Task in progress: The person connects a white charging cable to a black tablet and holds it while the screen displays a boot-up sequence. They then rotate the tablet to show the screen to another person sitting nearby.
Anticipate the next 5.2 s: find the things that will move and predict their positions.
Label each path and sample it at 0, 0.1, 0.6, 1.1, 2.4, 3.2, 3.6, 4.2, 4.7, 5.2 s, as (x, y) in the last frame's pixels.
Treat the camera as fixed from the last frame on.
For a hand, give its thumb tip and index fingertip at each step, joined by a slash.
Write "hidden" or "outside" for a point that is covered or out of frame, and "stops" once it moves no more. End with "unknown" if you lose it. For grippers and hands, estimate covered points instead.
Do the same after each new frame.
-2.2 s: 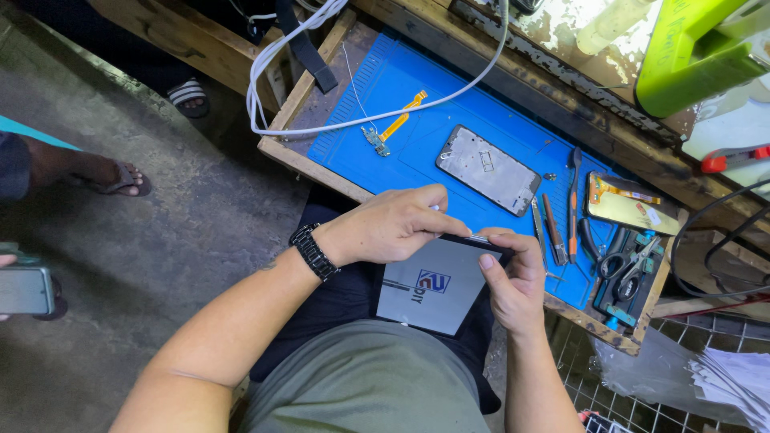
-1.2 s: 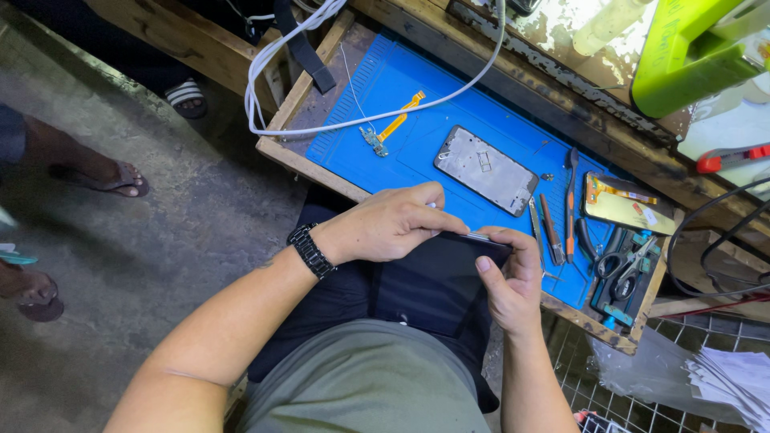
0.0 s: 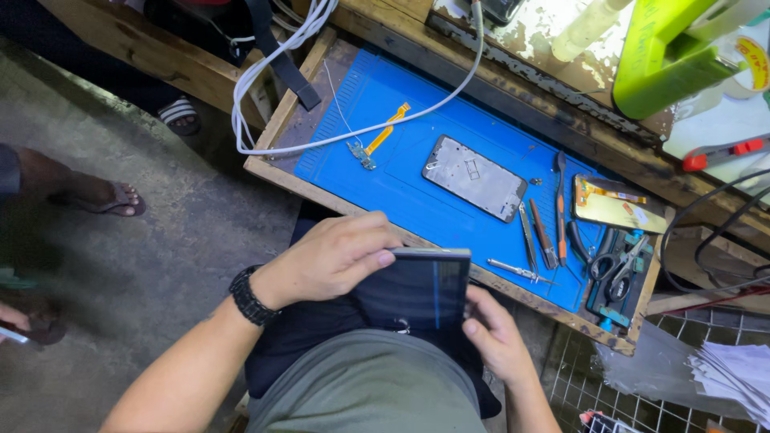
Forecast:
black tablet: (411, 289) (400, 282) (398, 263) (443, 241) (348, 213) (306, 188) (316, 164) (322, 179) (314, 178) (308, 182)
left hand: (389, 259)/(393, 250) (371, 249)/(375, 241) (332, 214)/(348, 212) (353, 226)/(352, 195) (232, 222)/(271, 208) (206, 200)/(238, 184) (222, 194)/(252, 179) (215, 201)/(252, 181) (198, 222)/(224, 206) (295, 283)/(295, 257)
right hand: (464, 321)/(454, 285) (457, 323)/(449, 296) (483, 325)/(498, 285) (543, 240)/(553, 200) (439, 144)/(438, 122) (406, 257)/(415, 215) (311, 257)/(304, 218) (334, 315)/(327, 279) (424, 269)/(419, 235) (359, 336)/(351, 313)

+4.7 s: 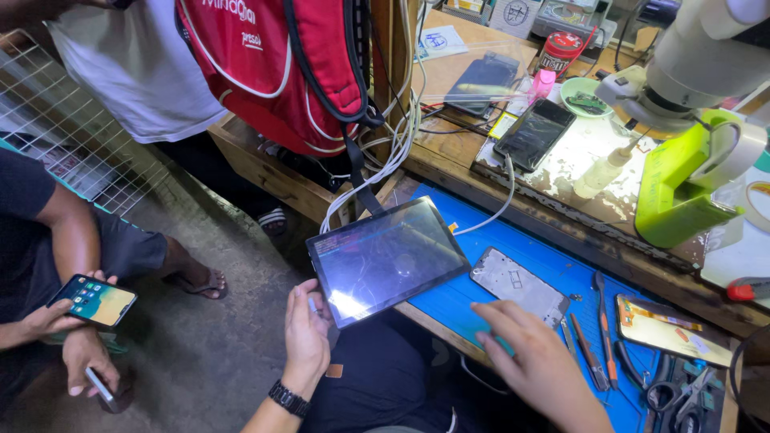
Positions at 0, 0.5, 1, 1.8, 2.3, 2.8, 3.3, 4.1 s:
black tablet: (387, 261) (382, 264) (382, 264) (380, 264) (387, 262) (388, 258) (407, 240) (384, 225)
left hand: (298, 288)/(316, 278) (357, 354)/(358, 331) (417, 397)/(409, 345) (322, 302)/(334, 285) (337, 302)/(344, 281) (335, 305)/(341, 276) (345, 285)/(334, 237) (323, 248)/(326, 201)
right hand: (479, 338)/(475, 308) (419, 400)/(413, 376) (410, 397)/(414, 383) (508, 247)/(513, 232) (472, 270)/(471, 260) (446, 251)/(464, 226) (457, 248)/(477, 211) (434, 260)/(430, 229)

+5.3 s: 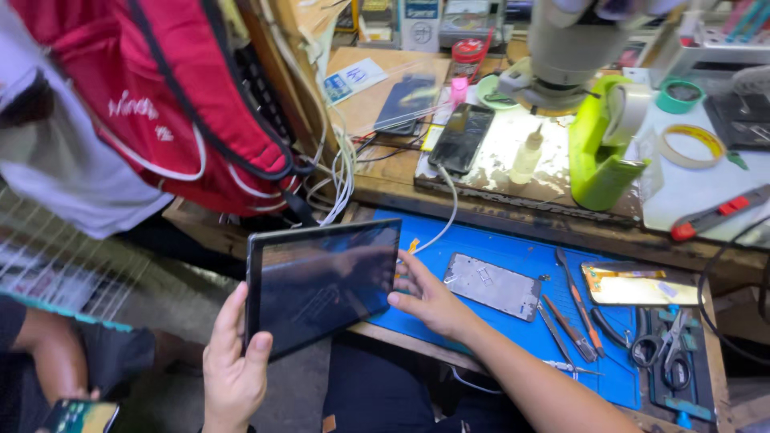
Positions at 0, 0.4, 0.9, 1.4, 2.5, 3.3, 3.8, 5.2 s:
left hand: (270, 325)/(244, 278) (272, 327)/(245, 277) (252, 350)/(241, 277) (250, 351)/(248, 272) (253, 316)/(238, 275) (251, 317)/(234, 276) (253, 316)/(236, 276) (263, 315)/(245, 277)

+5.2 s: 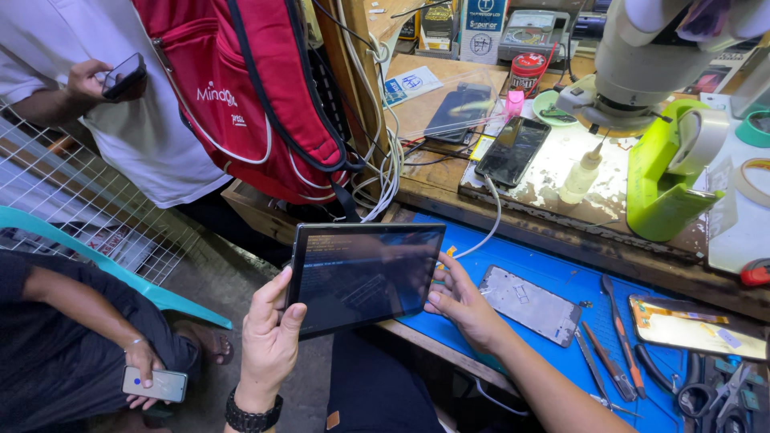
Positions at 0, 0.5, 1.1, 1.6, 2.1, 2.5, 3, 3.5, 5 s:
left hand: (304, 308)/(290, 270) (303, 312)/(281, 268) (320, 322)/(293, 271) (321, 315)/(289, 263) (318, 307)/(291, 261) (314, 305)/(290, 260) (313, 308)/(278, 263) (317, 309)/(285, 265) (320, 304)/(297, 257)
right hand: (433, 295)/(436, 252) (433, 296)/(440, 249) (433, 291)/(457, 234) (428, 298)/(450, 239) (424, 303)/(446, 249) stops

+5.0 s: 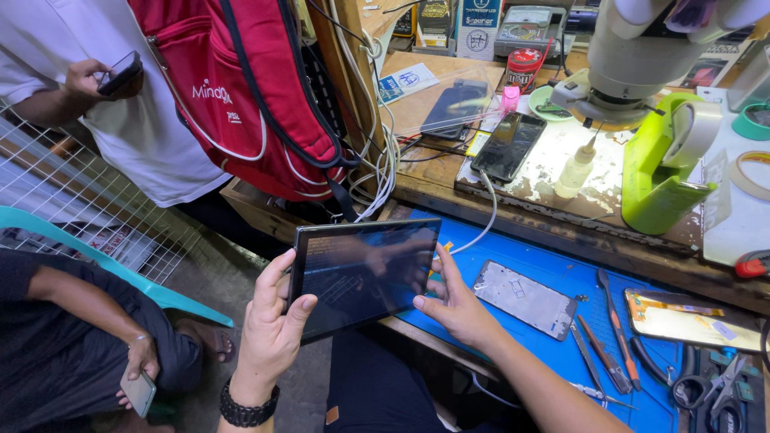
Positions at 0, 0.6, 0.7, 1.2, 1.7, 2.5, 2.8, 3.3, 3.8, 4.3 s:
black tablet: (365, 277) (363, 276) (363, 276) (364, 276) (369, 272) (388, 244) stops
left hand: (315, 296)/(292, 250) (315, 298)/(292, 251) (314, 298)/(291, 251) (315, 297)/(292, 249) (321, 286)/(302, 240) (376, 225)/(373, 175) (378, 222)/(377, 170) (377, 224)/(379, 171) (374, 227)/(380, 165) (371, 233)/(375, 177)
right hand: (417, 300)/(439, 245) (417, 301)/(439, 244) (418, 300)/(439, 244) (418, 300)/(439, 244) (420, 297)/(439, 242) (428, 285)/(429, 247) (427, 281)/(430, 246) (431, 274)/(418, 255) (428, 269)/(418, 256) (431, 266)/(427, 244)

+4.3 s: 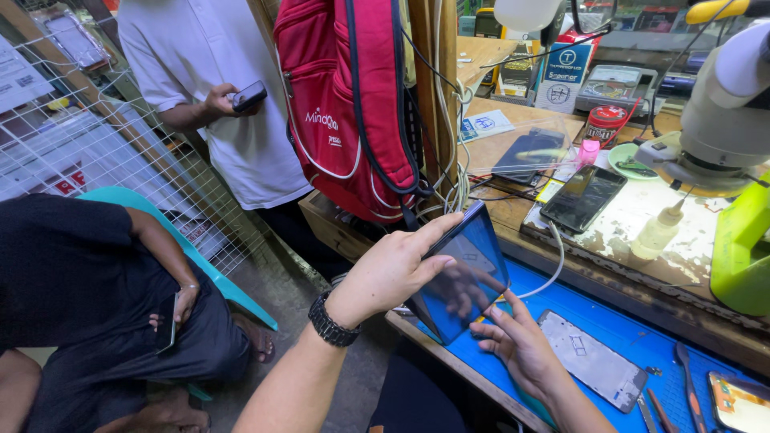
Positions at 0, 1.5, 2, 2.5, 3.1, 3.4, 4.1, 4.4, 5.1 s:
left hand: (450, 262)/(461, 212) (440, 272)/(454, 211) (439, 272)/(449, 212) (435, 270)/(431, 223) stops

